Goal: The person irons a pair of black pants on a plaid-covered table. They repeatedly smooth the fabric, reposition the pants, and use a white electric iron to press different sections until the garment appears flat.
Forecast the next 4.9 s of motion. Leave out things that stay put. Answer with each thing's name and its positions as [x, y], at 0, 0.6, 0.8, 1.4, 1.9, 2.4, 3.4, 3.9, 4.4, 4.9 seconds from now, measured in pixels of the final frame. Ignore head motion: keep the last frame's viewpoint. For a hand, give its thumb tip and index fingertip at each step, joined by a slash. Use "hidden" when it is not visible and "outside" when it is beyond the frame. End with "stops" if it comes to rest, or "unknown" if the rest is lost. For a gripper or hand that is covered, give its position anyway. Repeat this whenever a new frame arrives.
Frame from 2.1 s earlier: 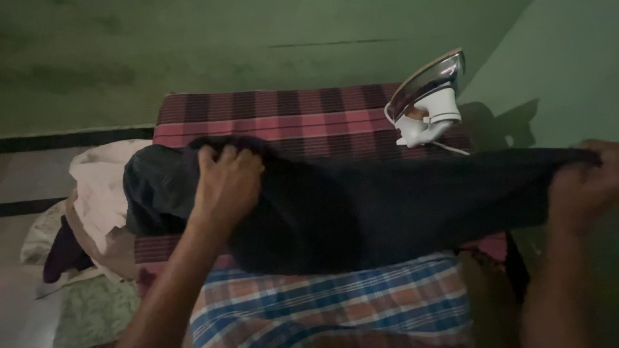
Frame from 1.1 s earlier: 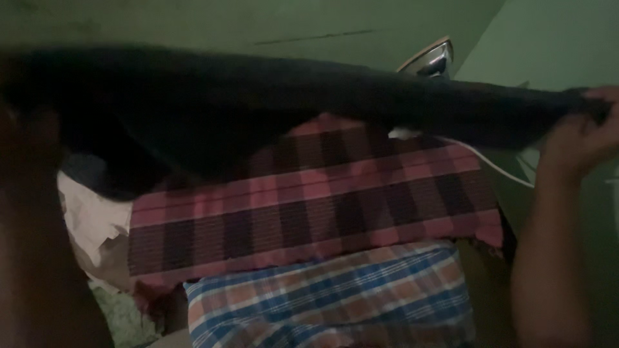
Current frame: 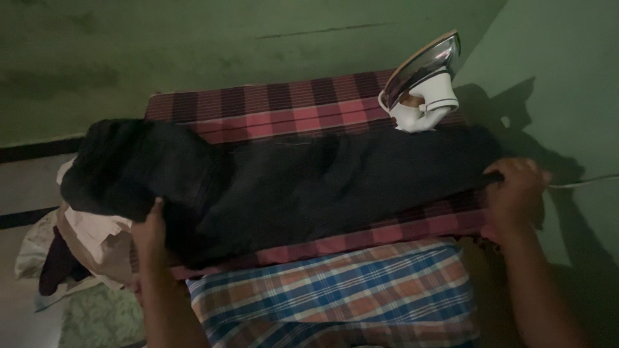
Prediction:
black pants: [280, 191] [266, 136] [254, 125] [269, 185] stops
white electric iron: [423, 87] [423, 87] [423, 87] [423, 87] [385, 37] [342, 150] [309, 167] [273, 170] [264, 167] [330, 182]
left hand: [160, 195]/[143, 205] [49, 102]/[65, 94] [75, 118]/[72, 104] [149, 214]/[100, 200] [246, 182]/[223, 169] [168, 166]/[188, 158] [175, 163]/[200, 151] [160, 173]/[185, 149] [154, 178]/[175, 147] [231, 159]/[223, 147]
right hand: [501, 184]/[493, 178] [544, 114]/[536, 113] [547, 109]/[537, 106] [437, 141]/[450, 115] [408, 40]/[419, 35] [367, 154]/[362, 135] [330, 170]/[336, 161] [294, 175]/[295, 167] [280, 175]/[280, 166] [349, 187]/[350, 178]

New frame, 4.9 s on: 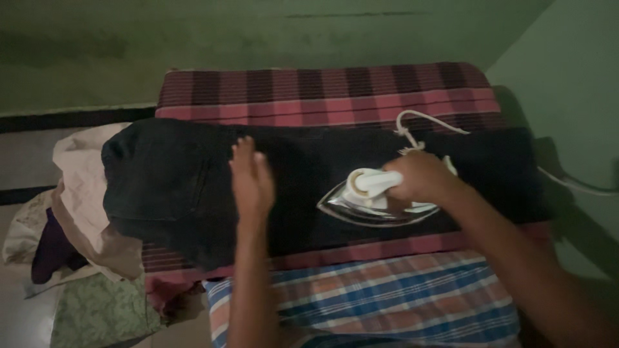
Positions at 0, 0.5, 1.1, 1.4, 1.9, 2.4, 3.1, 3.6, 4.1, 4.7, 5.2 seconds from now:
black pants: [305, 189] [305, 189] [305, 189] [305, 189] [305, 189] [305, 189] [323, 128] [318, 131] [324, 137] stops
white electric iron: [385, 196] [407, 176] [408, 155] [413, 145] [401, 40] [398, 68] [388, 70] stops
left hand: [259, 156]/[247, 141] [297, 176]/[281, 154] [298, 176]/[282, 153] [297, 175]/[281, 152] [300, 179]/[285, 155] [301, 177]/[285, 152] [320, 163]/[312, 144] [337, 163]/[327, 161] [339, 161]/[331, 163] [332, 164]/[330, 165] [329, 162]/[320, 164]
right hand: [388, 193]/[388, 183] [400, 162]/[409, 154] [402, 141]/[412, 135] [411, 127]/[427, 116] [420, 54]/[431, 49] [406, 88]/[411, 85] [348, 151]/[350, 138] [349, 161]/[351, 158] [348, 169]/[350, 165] [348, 168]/[351, 165] [349, 163]/[353, 160]

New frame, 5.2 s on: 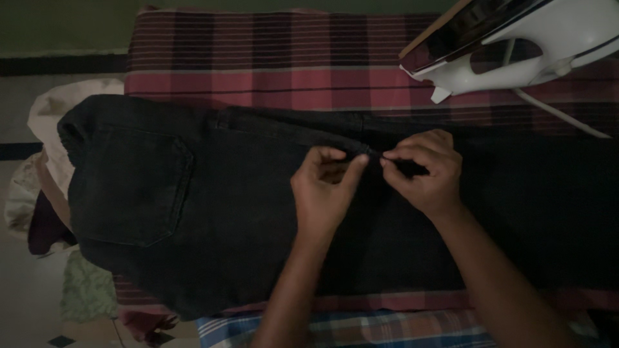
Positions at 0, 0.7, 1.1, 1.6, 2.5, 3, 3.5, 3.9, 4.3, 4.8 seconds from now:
left hand: [355, 158]/[342, 158] [352, 163]/[326, 157] stops
right hand: [384, 159]/[390, 156] [393, 151]/[391, 153] [375, 166]/[381, 165] [380, 164]/[386, 158] [383, 170]/[374, 167] [382, 174]/[375, 172] [384, 171]/[380, 170] [376, 172]/[381, 164] [375, 171]/[379, 164] [379, 166]/[385, 165]

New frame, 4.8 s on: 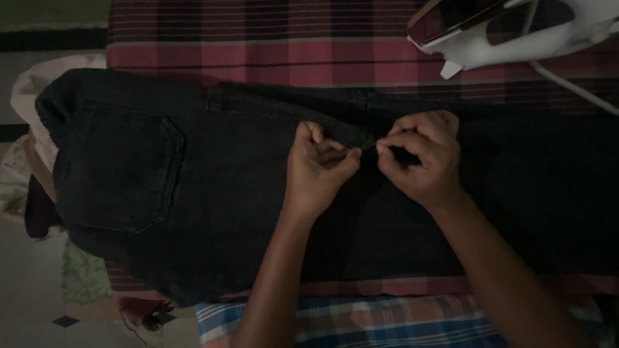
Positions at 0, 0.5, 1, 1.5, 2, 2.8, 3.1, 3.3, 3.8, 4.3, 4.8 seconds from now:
right hand: [380, 146]/[387, 145] [374, 148]/[383, 140] [379, 141]/[383, 137] [397, 138]/[386, 138] [378, 145]/[379, 130] [398, 135]/[391, 134] [399, 145]/[391, 129] [397, 144]/[383, 137] [395, 145]/[381, 137] [399, 143]/[382, 140] [397, 144]/[379, 143]

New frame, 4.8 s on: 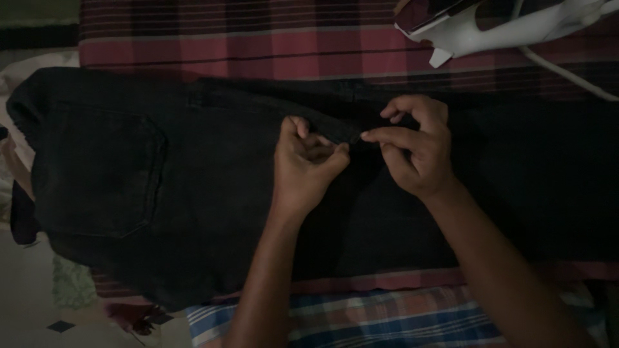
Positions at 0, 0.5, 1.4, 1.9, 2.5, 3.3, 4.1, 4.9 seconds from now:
black pants: [339, 184] [340, 184] [340, 182] [340, 182] [341, 182] [346, 169] stops
left hand: [344, 144]/[313, 131] [343, 145]/[313, 131] [342, 145]/[311, 131] [342, 146]/[313, 132] [343, 146]/[313, 132] [325, 135]/[334, 101] [373, 155]/[357, 107] [397, 135]/[361, 88]
right hand: [386, 135]/[367, 135] [387, 135]/[368, 134] [383, 138]/[370, 133] [381, 143]/[371, 133] [356, 142]/[364, 129] [342, 172]/[341, 122] [378, 164]/[386, 119] [377, 168]/[384, 120]

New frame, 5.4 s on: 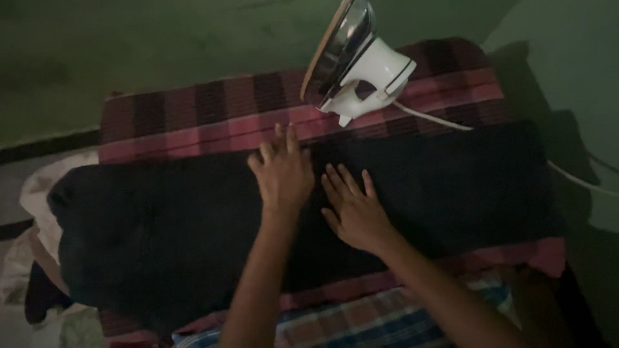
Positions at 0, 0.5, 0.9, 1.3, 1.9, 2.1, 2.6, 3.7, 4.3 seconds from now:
black pants: [305, 215] [305, 215] [305, 215] [305, 215] [305, 215] [305, 215] [287, 219] [288, 222] [284, 194]
left hand: [304, 157]/[288, 131] [278, 171]/[268, 137] [286, 171]/[270, 139] [311, 196]/[301, 166] [275, 205]/[259, 176] [278, 205]/[257, 175] [313, 283]/[313, 251] [228, 277]/[246, 237] [137, 221]/[149, 193]
right hand: [324, 210]/[325, 175] [322, 212]/[323, 177] [322, 211]/[323, 177] [324, 204]/[327, 168] [352, 177]/[366, 145] [357, 193]/[370, 158] [399, 266]/[384, 221] [474, 213]/[459, 202] [513, 167]/[496, 140]

